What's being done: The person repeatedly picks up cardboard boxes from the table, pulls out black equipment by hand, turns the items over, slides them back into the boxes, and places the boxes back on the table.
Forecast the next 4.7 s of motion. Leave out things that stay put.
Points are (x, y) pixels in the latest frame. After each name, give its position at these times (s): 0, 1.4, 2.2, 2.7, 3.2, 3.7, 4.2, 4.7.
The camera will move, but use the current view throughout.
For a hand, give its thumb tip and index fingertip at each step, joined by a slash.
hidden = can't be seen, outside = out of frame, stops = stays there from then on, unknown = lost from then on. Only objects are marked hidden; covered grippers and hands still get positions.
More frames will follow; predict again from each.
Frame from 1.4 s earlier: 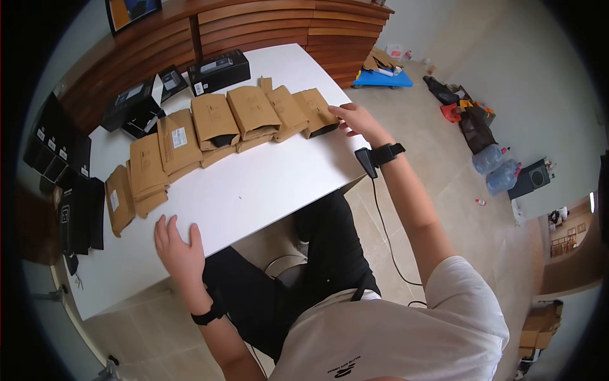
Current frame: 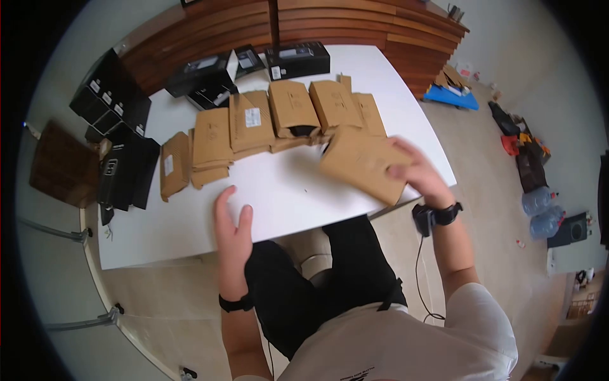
brown cardboard box: (364, 164) (289, 180) (289, 185) (283, 178) (272, 176) (278, 176) (282, 175) (283, 192)
black wrist strap with white logo: (327, 148) (325, 168) (327, 177) (334, 159) (338, 153) (345, 170) (340, 182) (344, 203)
left hand: (246, 207)/(232, 189) (265, 194)/(251, 164) (272, 195)/(262, 165) (265, 193)/(254, 163) (251, 188)/(245, 164) (259, 191)/(248, 164) (263, 193)/(252, 162) (257, 194)/(250, 164)
right hand: (389, 169)/(379, 150) (331, 185)/(322, 158) (333, 195)/(323, 165) (352, 162)/(339, 145) (364, 154)/(358, 139) (363, 153)/(350, 140) (347, 158)/(339, 158) (337, 181)/(333, 177)

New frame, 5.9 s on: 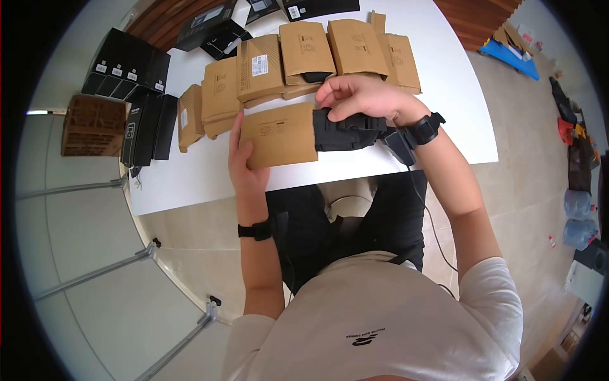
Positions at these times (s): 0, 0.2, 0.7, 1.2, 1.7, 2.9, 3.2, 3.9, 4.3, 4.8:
brown cardboard box: (278, 136) (274, 133) (286, 137) (283, 141) (274, 141) (285, 131) (278, 135) (285, 129) (349, 110) (435, 65)
black wrist strap with white logo: (346, 131) (340, 128) (347, 139) (345, 139) (343, 133) (320, 102) (316, 100) (284, 162) (363, 149) (449, 88)
left hand: (246, 142)/(244, 113) (241, 143)/(243, 115) (247, 146)/(246, 116) (247, 170)/(240, 115) (247, 167)/(236, 119) (258, 143)/(250, 116) (259, 143)/(250, 117) (273, 143)/(266, 120) (288, 157)/(287, 130) (290, 156)/(291, 135)
right hand: (332, 116)/(319, 106) (331, 111)/(319, 101) (335, 122)/(326, 115) (334, 122)/(323, 120) (335, 115)/(326, 111) (324, 108)/(310, 94) (321, 105)/(312, 95) (310, 123)/(310, 79) (387, 88)/(388, 64) (445, 50)/(449, 51)

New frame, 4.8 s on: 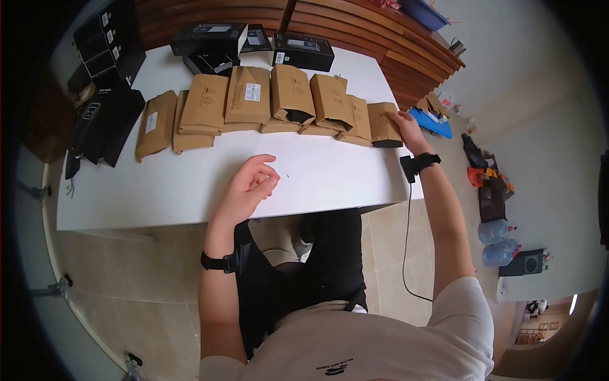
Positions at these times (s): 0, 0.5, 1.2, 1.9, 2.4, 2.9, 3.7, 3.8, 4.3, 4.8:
brown cardboard box: (331, 100) (331, 100) (355, 106) (283, 167) (288, 177) (291, 179) (275, 169) (269, 163) (269, 163) (245, 163)
left hand: (274, 180)/(274, 162) (274, 181)/(275, 162) (271, 178)/(272, 160) (247, 171)/(248, 142) (274, 180)/(258, 142) (278, 186)/(262, 147) (257, 177)/(242, 140) (252, 174)/(234, 139) (253, 174)/(235, 139) (239, 171)/(211, 148)
right hand: (391, 113)/(392, 115) (362, 125)/(369, 112) (385, 125)/(381, 116) (318, 169)/(316, 160) (318, 192)/(306, 169) (306, 193)/(303, 164) (325, 169)/(326, 151) (338, 162)/(340, 146) (329, 168)/(329, 139) (354, 159)/(346, 157)

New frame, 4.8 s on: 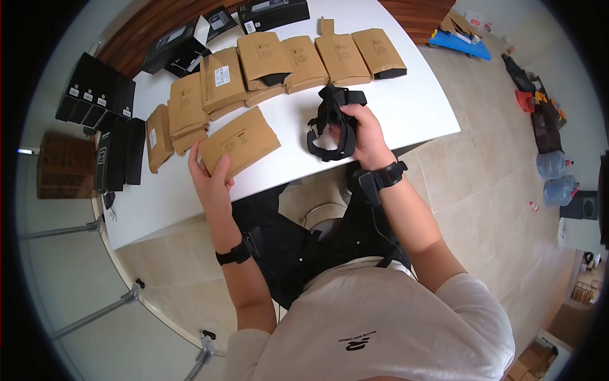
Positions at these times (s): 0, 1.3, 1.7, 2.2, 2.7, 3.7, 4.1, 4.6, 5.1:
brown cardboard box: (239, 143) (246, 127) stops
black strap harness: (334, 122) (291, 138) (244, 152) (227, 184) (257, 179) (259, 142) (241, 153) (242, 152) (233, 157)
left hand: (226, 156)/(200, 143) (276, 165)/(281, 151) (216, 171)/(220, 146) (187, 176)/(213, 150) (241, 161)/(236, 153) (254, 123)/(225, 108) (232, 130)/(228, 127) (253, 134)/(240, 124) (222, 131)/(212, 128)
right hand: (343, 105)/(334, 106) (304, 134)/(297, 117) (267, 144)/(258, 128) (256, 197)/(249, 172) (277, 162)/(257, 159) (262, 167)/(264, 145) (270, 179)/(273, 154) (274, 177)/(257, 144) (292, 187)/(294, 183)

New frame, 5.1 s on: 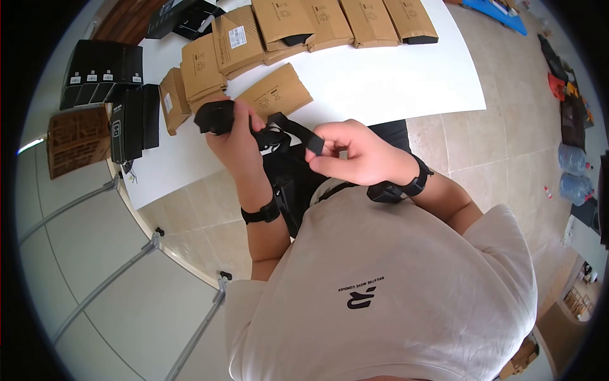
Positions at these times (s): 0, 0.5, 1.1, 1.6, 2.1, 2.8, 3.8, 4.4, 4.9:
brown cardboard box: (275, 94) (275, 94) (275, 94) (275, 94) (278, 100) (275, 103) (280, 101) (275, 101) (261, 100)
black strap harness: (255, 129) (309, 145) (286, 120) (316, 117) (319, 68) (314, 73) (318, 84) (318, 84) (297, 69)
left hand: (242, 101)/(231, 98) (303, 158)/(319, 125) (309, 110)/(304, 102) (340, 140)/(307, 85) (287, 121)/(252, 90) (287, 123)/(245, 97) (293, 122)/(256, 95) (286, 120)/(250, 98) (278, 118)/(236, 101)
right hand: (313, 159)/(316, 154) (305, 131)/(344, 124) (301, 130)/(295, 82) (317, 107)/(300, 84) (301, 66)/(288, 61) (308, 74)/(297, 70) (310, 80)/(298, 72) (304, 83)/(297, 75) (305, 84)/(282, 55)

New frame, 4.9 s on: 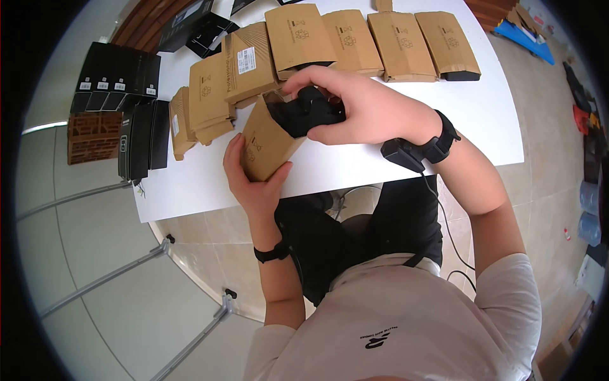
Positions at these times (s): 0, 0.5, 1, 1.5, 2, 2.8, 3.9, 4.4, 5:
brown cardboard box: (269, 139) (270, 141) (276, 146) (266, 140) (280, 144) (274, 143) (293, 152) (397, 12) (378, 29)
black strap harness: (307, 111) (305, 117) (305, 127) (281, 110) (299, 130) (289, 126) hidden hidden (405, 57)
left hand: (289, 162)/(241, 138) (292, 166)/(245, 138) (294, 170)/(246, 139) (289, 164)/(239, 140) (297, 169)/(249, 139) (293, 166)/(241, 142) (304, 188)/(258, 137) (278, 173)/(236, 136) (277, 172)/(239, 138)
right hand: (316, 132)/(289, 91) (312, 132)/(291, 103) (312, 138)/(298, 116) (311, 121)/(289, 84) (307, 124)/(298, 119) (310, 120)/(305, 112) (313, 130)/(300, 114) (434, 24)/(432, 3) (410, 35)/(430, 24)

